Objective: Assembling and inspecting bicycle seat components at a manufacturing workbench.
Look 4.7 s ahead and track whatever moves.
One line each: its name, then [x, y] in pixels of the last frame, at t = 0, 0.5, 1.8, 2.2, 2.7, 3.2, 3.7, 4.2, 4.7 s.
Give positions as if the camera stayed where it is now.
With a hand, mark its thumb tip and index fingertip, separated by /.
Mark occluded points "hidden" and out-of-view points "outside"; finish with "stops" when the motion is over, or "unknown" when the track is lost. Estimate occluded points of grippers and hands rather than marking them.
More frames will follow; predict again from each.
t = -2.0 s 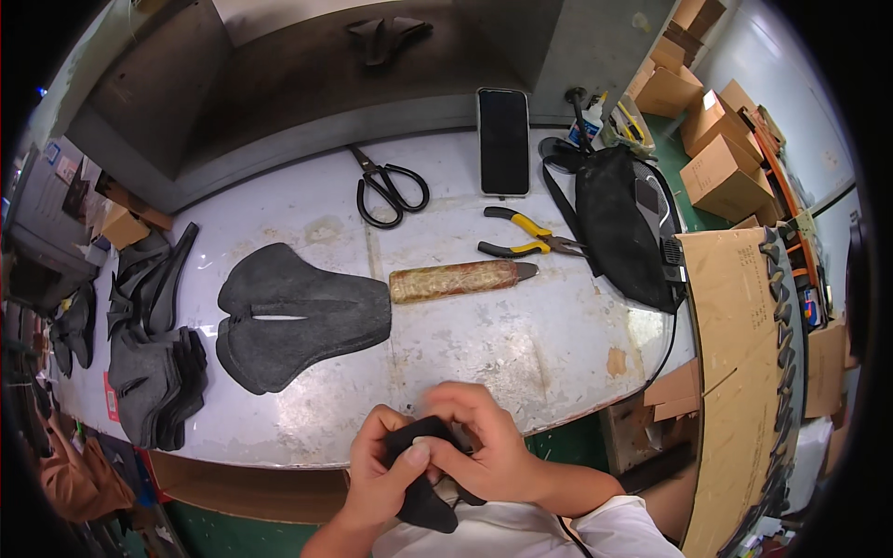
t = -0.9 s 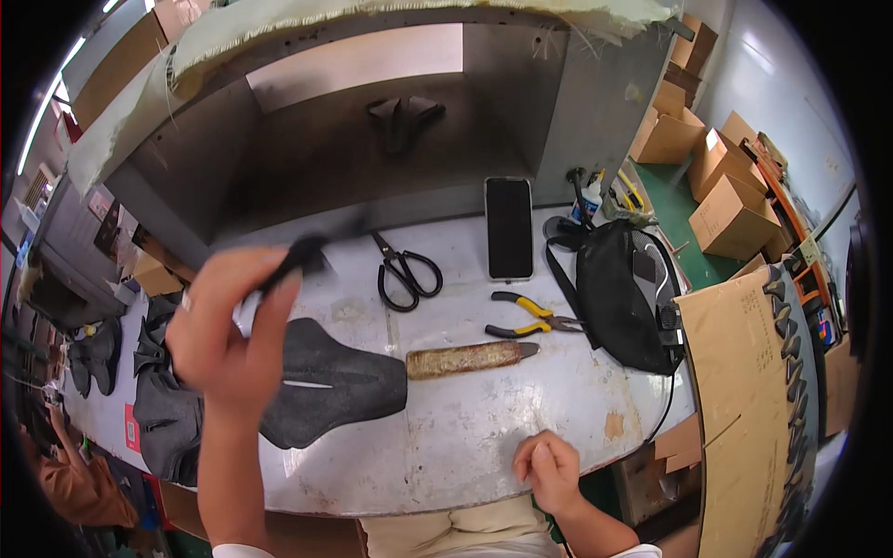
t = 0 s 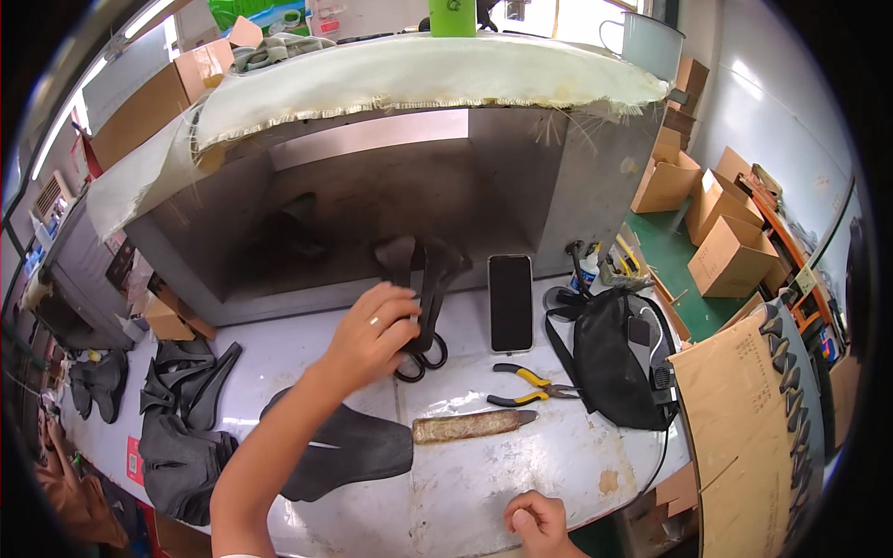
black fabric-covered saddle pad: [423, 276] outside outside outside outside outside outside [437, 557] outside
left hand: [416, 338]/[408, 331] outside/[431, 542] [421, 554]/[419, 537] [421, 547]/[418, 534] [403, 545]/[397, 534] [370, 540]/[364, 528] outside/[414, 535] [417, 546]/[415, 556] outside
right hand: [513, 510]/[510, 517] [455, 533]/[461, 531] [440, 549]/[448, 554] outside outside outside outside outside [456, 553]/[441, 545]

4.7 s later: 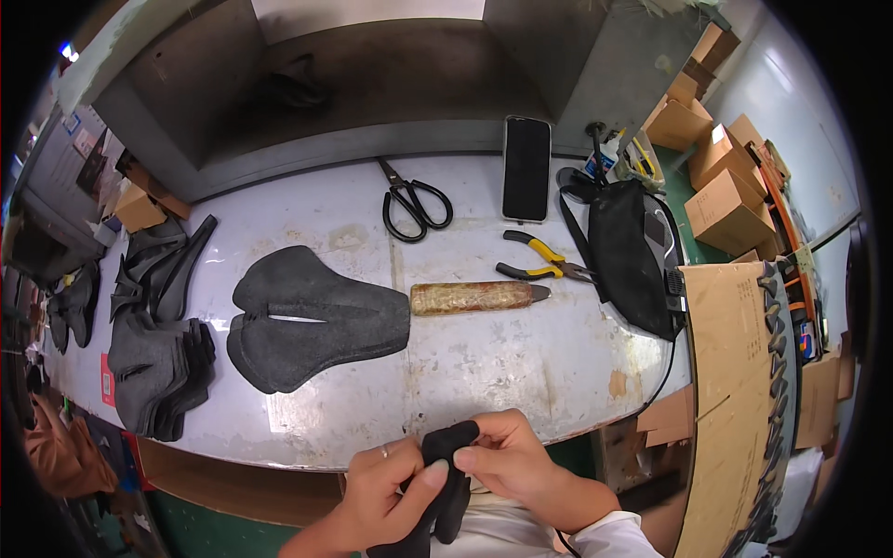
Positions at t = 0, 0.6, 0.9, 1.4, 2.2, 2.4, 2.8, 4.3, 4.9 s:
black fabric-covered saddle pad: [440, 488] [431, 486] [396, 444] [416, 431] [372, 461] [368, 461] [362, 495] [379, 469] [446, 471]
left hand: [438, 466]/[422, 479] [450, 492]/[438, 487] [443, 470]/[411, 442] [451, 478]/[432, 444] [431, 487]/[421, 452] [409, 465]/[395, 435] [403, 508]/[396, 475] [387, 443]/[410, 442] [349, 445]/[372, 421]
right hand: [462, 455]/[444, 444] [452, 460]/[445, 441] [446, 472]/[416, 434] [455, 465]/[428, 430] [457, 447]/[454, 382] [448, 457]/[445, 404] [442, 475]/[459, 476] [453, 460]/[460, 476] [512, 440]/[488, 456]

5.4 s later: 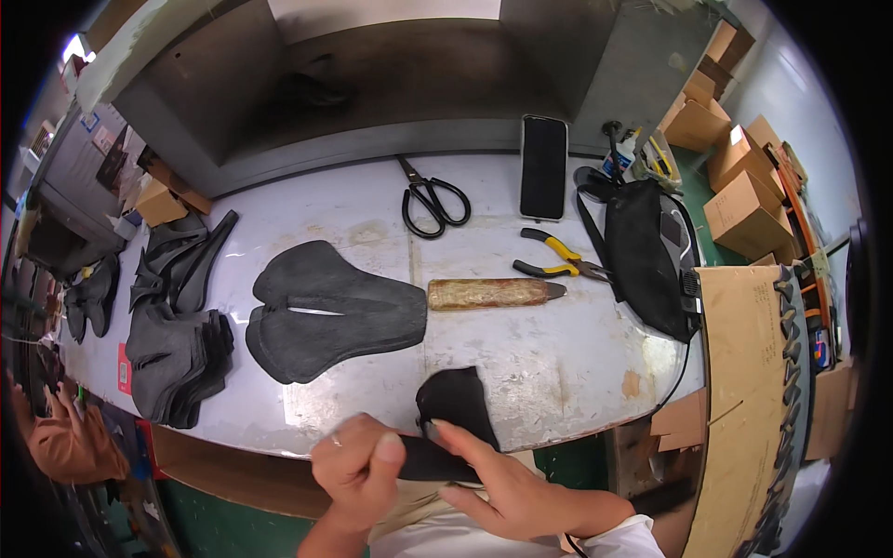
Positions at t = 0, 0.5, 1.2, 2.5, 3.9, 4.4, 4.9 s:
black fabric-covered saddle pad: [449, 430] [480, 429] [452, 483] [474, 442] hidden hidden hidden
black slotted foam saddle pad: hidden hidden hidden hidden hidden outside [749, 542]
left hand: [406, 437]/[408, 445] [436, 449]/[418, 459] [428, 454]/[432, 454] [459, 449]/[464, 447] [313, 494]/[309, 503] unknown
right hand: [455, 481]/[457, 421] [452, 474]/[455, 425] [461, 477]/[445, 424] [488, 420]/[498, 353] [703, 432]/[706, 417] outside [738, 553]/[727, 557]

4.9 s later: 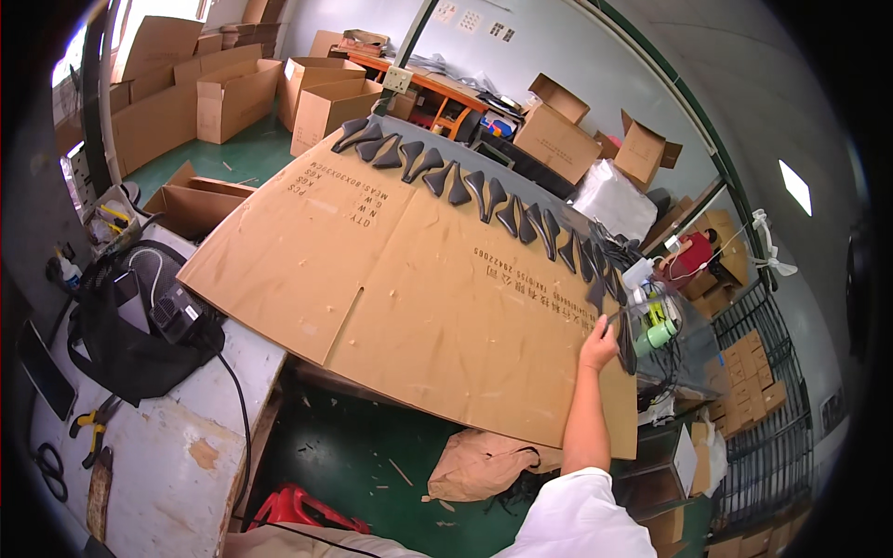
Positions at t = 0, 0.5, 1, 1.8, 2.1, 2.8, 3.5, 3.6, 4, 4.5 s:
black slotted foam saddle pad: [601, 300] [225, 469] outside outside stops
right hand: [604, 318]/[601, 331] [340, 457]/[343, 474] outside outside [304, 491]/[306, 494] outside/[210, 549] outside outside unknown

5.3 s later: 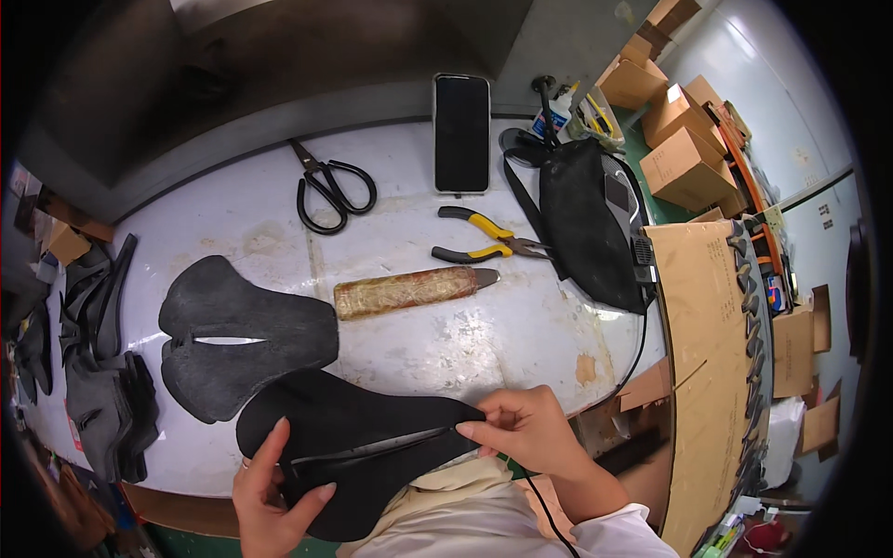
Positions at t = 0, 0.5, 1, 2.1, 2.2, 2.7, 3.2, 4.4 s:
black slotted foam saddle pad: [356, 452] [359, 458] [368, 447] [470, 452] [465, 460] [555, 452] [567, 453] [554, 439]
black fabric saddle cover: [342, 439] [345, 442] [351, 436] [327, 478] [353, 508] [424, 497] [556, 480] [549, 451]
left hand: [332, 497]/[285, 427] [330, 507]/[282, 429] [320, 490]/[255, 448] [365, 535]/[357, 533] [289, 490]/[276, 488] [383, 503]/[391, 493] [403, 510]/[414, 499] [416, 519]/[424, 503]
right hand: [467, 426]/[480, 429] [461, 428]/[479, 430] [458, 430]/[465, 413] [489, 505]/[506, 459] [490, 514]/[508, 467] [437, 485]/[432, 465] [449, 516]/[441, 508] [447, 517]/[444, 508]

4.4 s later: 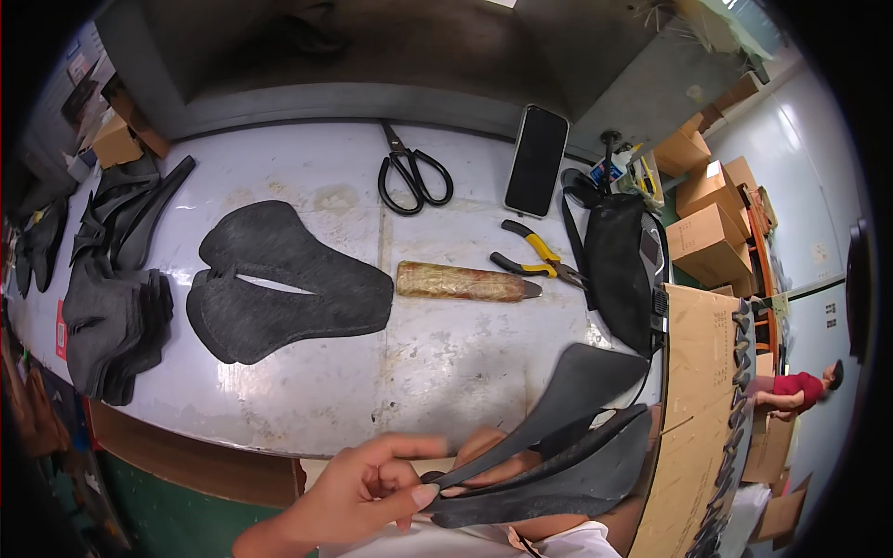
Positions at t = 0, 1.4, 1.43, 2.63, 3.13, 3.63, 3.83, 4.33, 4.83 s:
black slotted foam saddle pad: [558, 446] [525, 420] [523, 419] [485, 449] [469, 483] [431, 501] [450, 508] [441, 521] [469, 479]
black fabric saddle cover: [572, 439] [538, 416] [537, 415] [503, 440] [480, 500] [448, 510] [455, 515] [447, 531] [473, 439]
left hand: [432, 493]/[443, 479] [428, 516]/[439, 477] [427, 513]/[436, 473] [424, 456]/[384, 381] [415, 485]/[418, 416] [427, 497]/[433, 415] [430, 511]/[469, 453] [446, 511]/[456, 481] [428, 494]/[426, 427]

